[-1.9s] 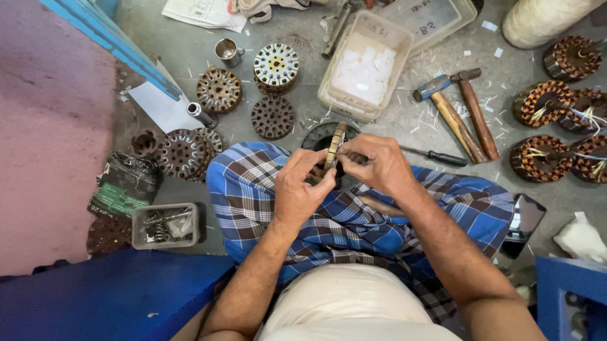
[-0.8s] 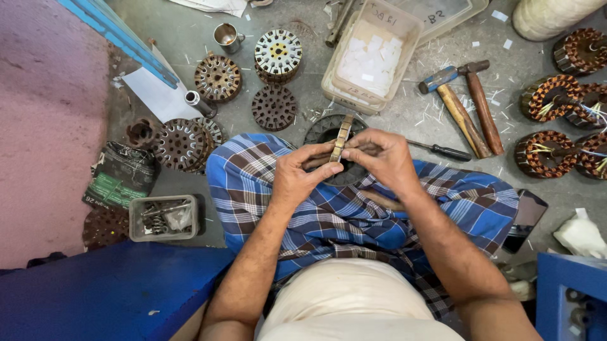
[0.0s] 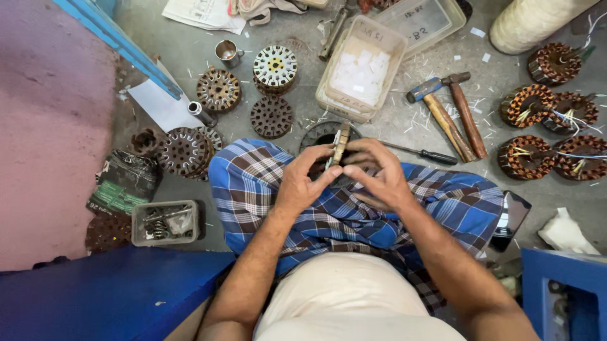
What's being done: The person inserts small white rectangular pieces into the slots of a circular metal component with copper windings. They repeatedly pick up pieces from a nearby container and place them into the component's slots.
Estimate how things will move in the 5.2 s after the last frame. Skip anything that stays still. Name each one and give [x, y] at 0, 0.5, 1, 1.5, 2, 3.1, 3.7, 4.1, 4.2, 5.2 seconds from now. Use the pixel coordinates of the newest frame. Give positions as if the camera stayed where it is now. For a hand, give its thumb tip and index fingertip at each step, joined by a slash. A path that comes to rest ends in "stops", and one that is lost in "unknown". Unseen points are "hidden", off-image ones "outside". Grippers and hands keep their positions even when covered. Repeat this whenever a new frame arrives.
silver slotted stator core: [340, 146] [352, 158] [334, 126] [285, 79] [262, 49] [269, 52] stops
rusty brown slotted stator core: [272, 117] [272, 117] [272, 117] [272, 117] [266, 112] [260, 83] [351, 153] [338, 154] [338, 156] [324, 144]
left hand: [341, 169]/[331, 149] [343, 160]/[331, 136] [302, 104]/[318, 103] [247, 65]/[266, 58] [253, 73]/[262, 79] [230, 62]/[219, 57] [310, 96]/[310, 90] [302, 85]/[302, 85] [303, 91]/[304, 91] [331, 149]/[319, 144]
right hand: [346, 169]/[346, 145] [379, 171]/[375, 155] [351, 144]/[366, 105] [287, 105]/[273, 29] [264, 73]/[249, 8] [270, 110]/[243, 52] [324, 168]/[334, 100] [317, 176]/[324, 110] [318, 177]/[328, 109] [380, 93]/[394, 81]

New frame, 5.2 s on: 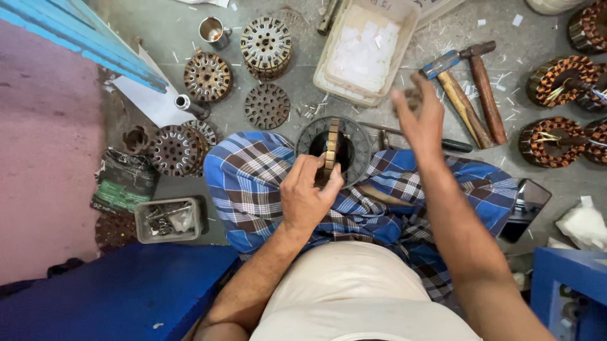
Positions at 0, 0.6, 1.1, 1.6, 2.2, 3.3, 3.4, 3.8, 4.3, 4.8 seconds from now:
clear plastic tub marked 12 BC: [368, 45] [374, 41] [499, 31] [500, 42] stops
small white insulation piece: hidden hidden hidden hidden [376, 60] [353, 193] [352, 192] [352, 198] [340, 151] [338, 150]
left hand: [338, 168]/[326, 162] [347, 173]/[327, 160] [349, 178]/[326, 156] [319, 157]/[317, 149] [309, 149]/[305, 139] [349, 200]/[349, 194] [348, 199]/[349, 191] [348, 199]/[345, 196] [334, 173]/[328, 155] [334, 174]/[328, 155]
right hand: [393, 93]/[411, 75] [400, 57]/[411, 47] [522, 52]/[537, 39] [367, 81]/[368, 63] [370, 68]/[371, 54] [361, 196]/[361, 186] [357, 197]/[357, 189] [357, 208]/[355, 193] [348, 158]/[346, 150] [342, 154]/[341, 145]

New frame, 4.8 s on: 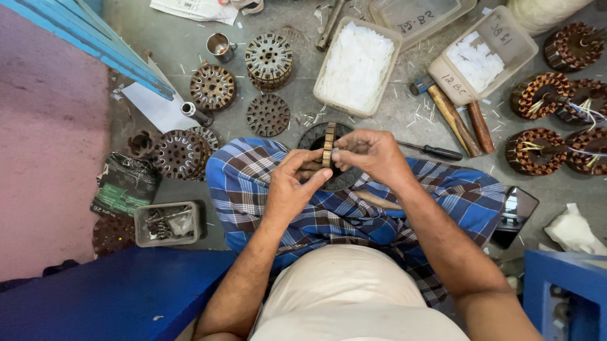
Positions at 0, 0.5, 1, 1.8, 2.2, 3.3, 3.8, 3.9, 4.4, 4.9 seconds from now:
small white insulation piece: hidden hidden hidden hidden hidden hidden hidden [370, 73] [375, 101] [344, 190]
left hand: [329, 172]/[324, 154] [327, 167]/[326, 156] [329, 169]/[325, 156] [332, 178]/[324, 152] [332, 176]/[319, 146] [329, 188]/[318, 146] [330, 183]/[321, 152] [330, 181]/[321, 154] [321, 161]/[322, 153] [339, 197]/[340, 190]
right hand: [338, 154]/[337, 146] [342, 157]/[340, 152] [341, 164]/[340, 157] [337, 160]/[339, 154] [340, 162]/[340, 155] [358, 86]/[361, 74] [362, 77]/[367, 66] [366, 77]/[369, 69] [373, 102]/[374, 90] [355, 194]/[351, 185]

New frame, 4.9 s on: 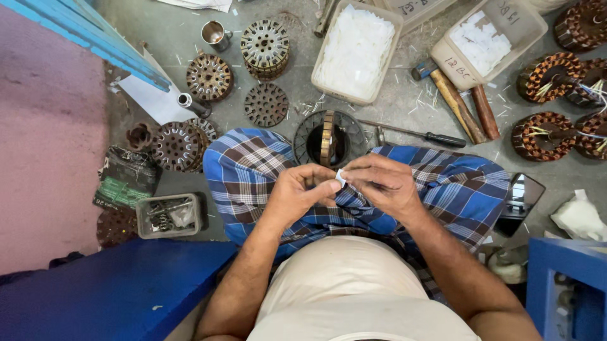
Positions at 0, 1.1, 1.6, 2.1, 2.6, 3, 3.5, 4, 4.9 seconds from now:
small white insulation piece: [340, 177] [339, 170] [333, 152] [336, 149] [335, 149] [330, 150] [330, 149] [322, 143] [321, 142]
left hand: [335, 184]/[337, 177] [333, 177]/[326, 173] [330, 168]/[323, 153] [331, 169]/[321, 151] [329, 167]/[324, 148] [327, 166]/[320, 146] [328, 169]/[322, 151] [330, 171]/[320, 149] [334, 174]/[319, 150]
right hand: [351, 180]/[348, 172] [343, 179]/[345, 166] [337, 156]/[338, 148] [344, 158]/[343, 139] [339, 154]/[338, 148] [336, 151]/[338, 144] [338, 159]/[336, 152] [341, 162]/[339, 152] [351, 150]/[350, 137]

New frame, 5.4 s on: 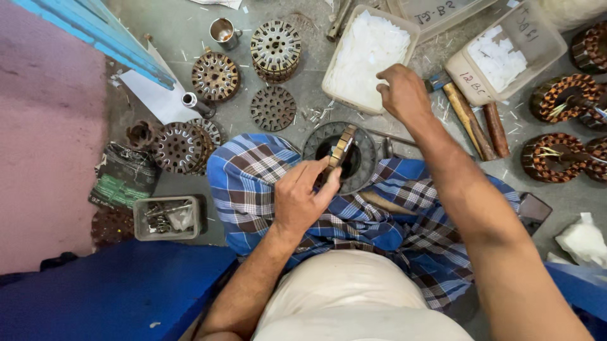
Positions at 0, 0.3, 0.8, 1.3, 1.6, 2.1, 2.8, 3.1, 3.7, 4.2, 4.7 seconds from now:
small white insulation piece: hidden hidden hidden hidden [379, 75] [359, 186] [354, 202] [353, 160] [348, 154] [348, 155] [345, 158]
left hand: [337, 172]/[328, 160] [338, 171]/[328, 164] [345, 180]/[327, 158] [342, 187]/[326, 164] [336, 183]/[322, 163] [355, 192]/[354, 182] [348, 196]/[344, 196] [337, 169]/[333, 163] [338, 170]/[338, 158] stops
right hand: [378, 86]/[379, 77] [367, 92]/[366, 83] [370, 80]/[369, 73] [367, 87]/[369, 81] [374, 78]/[375, 62] [365, 193]/[371, 152] [362, 215]/[359, 194] [359, 167]/[360, 158] [351, 157]/[354, 153] [355, 162]/[355, 156] [349, 161]/[349, 155]

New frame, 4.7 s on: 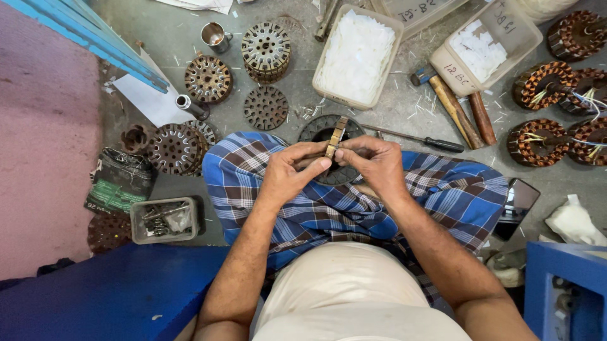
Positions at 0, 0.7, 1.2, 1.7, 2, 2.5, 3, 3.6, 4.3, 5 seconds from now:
small white insulation piece: hidden hidden hidden hidden hidden [364, 77] [346, 173] [342, 189] [336, 149] [338, 149]
left hand: [327, 164]/[328, 146] [328, 164]/[325, 147] [332, 166]/[324, 158] [342, 162]/[327, 140] [339, 167]/[326, 145] [318, 162]/[313, 152] [342, 179]/[341, 174] [337, 185]/[334, 182] [330, 166]/[325, 149] [328, 163]/[326, 147]
right hand: [341, 152]/[341, 146] [341, 161]/[341, 150] [376, 103]/[378, 93] [362, 84]/[362, 78] [360, 80]/[363, 75] [365, 80]/[365, 73] [355, 179]/[355, 165] [349, 200]/[347, 181] [343, 155]/[342, 147] [346, 156]/[344, 150]

